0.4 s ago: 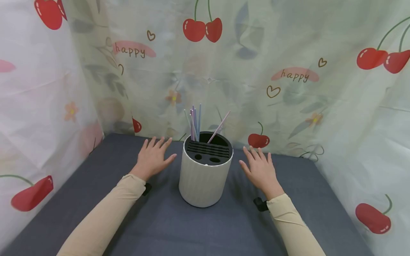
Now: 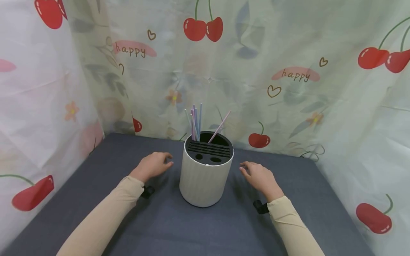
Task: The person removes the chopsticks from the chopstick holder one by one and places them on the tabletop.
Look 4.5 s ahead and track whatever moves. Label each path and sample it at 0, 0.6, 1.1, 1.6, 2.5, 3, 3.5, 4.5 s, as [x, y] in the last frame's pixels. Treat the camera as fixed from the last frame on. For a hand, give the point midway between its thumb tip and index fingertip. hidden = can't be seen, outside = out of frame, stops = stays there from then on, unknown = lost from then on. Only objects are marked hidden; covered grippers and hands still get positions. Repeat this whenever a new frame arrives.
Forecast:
pale green chopstick: [188, 119] [188, 119] [188, 119] [189, 121] [183, 103] [159, 139] [163, 188] [164, 190]
left hand: [175, 160] [174, 153] [185, 120] [190, 122] [177, 82] [162, 108] [170, 159] [170, 164]
right hand: [239, 167] [238, 162] [233, 136] [226, 142] stops

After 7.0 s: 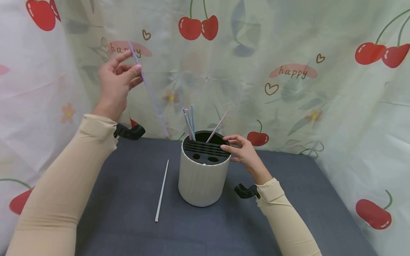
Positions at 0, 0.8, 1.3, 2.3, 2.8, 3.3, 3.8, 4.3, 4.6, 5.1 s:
purple chopstick: [149, 89] [149, 187] [150, 190] stops
purple chopstick: [188, 124] [188, 124] [188, 124] [188, 124] [188, 124] [188, 124] [186, 119] [153, 85] [148, 140] [143, 190]
left hand: [142, 63] [158, 162] [160, 166] [160, 159] [176, 119] [188, 122] [185, 113] [147, 58] [152, 111] [154, 161]

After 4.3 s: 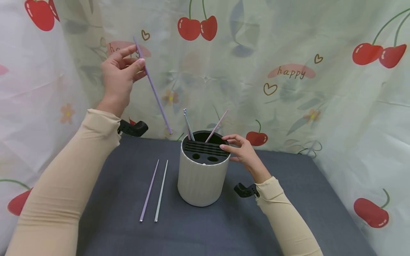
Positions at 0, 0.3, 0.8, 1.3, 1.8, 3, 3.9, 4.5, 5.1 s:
purple chopstick: [152, 85] [148, 140] [143, 190] stops
pink chopstick: [188, 127] [188, 127] [188, 127] [188, 127] [188, 127] [189, 125] [150, 94] [134, 179] [136, 190]
left hand: [146, 58] [152, 111] [153, 161] [154, 166] [154, 166] [190, 127] [146, 70] [145, 153] [148, 167]

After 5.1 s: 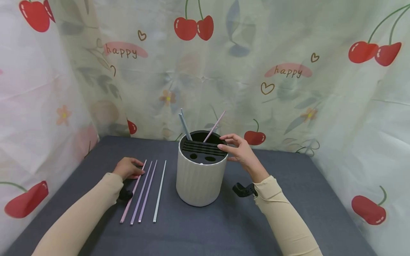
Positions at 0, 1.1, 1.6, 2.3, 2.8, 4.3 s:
blue chopstick: [185, 127] [185, 127] [185, 127] [188, 127] [190, 126] [124, 179]
left hand: [146, 168] [159, 124] [184, 124] [189, 126] [191, 125] [134, 148]

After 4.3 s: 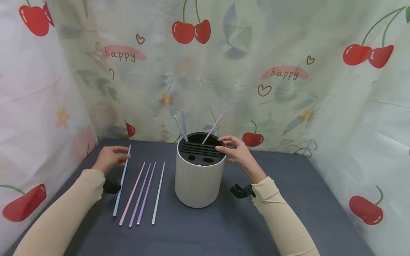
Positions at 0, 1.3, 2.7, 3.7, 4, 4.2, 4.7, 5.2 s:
blue chopstick: [122, 181] [122, 195] [113, 211] stops
pale green chopstick: [181, 128] [181, 128] [181, 127] [150, 153] [151, 182] [151, 190] [151, 193] [151, 194]
left hand: [133, 150] [137, 168] [184, 130] [151, 125] [157, 154] [158, 162] [159, 170] [160, 171]

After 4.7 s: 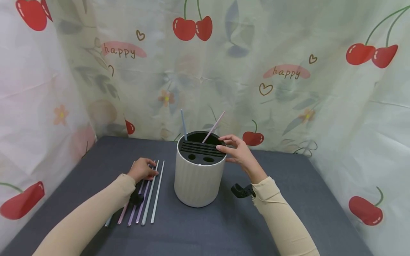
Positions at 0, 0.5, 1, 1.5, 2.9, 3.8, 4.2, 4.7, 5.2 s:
blue chopstick: [184, 124] [184, 124] [184, 124] [184, 124] [128, 124] [115, 191] [115, 192] [112, 202] [112, 202]
left hand: [159, 168] [159, 169] [160, 168] [174, 121] [131, 102] [128, 170] [128, 171] [137, 138] [199, 105]

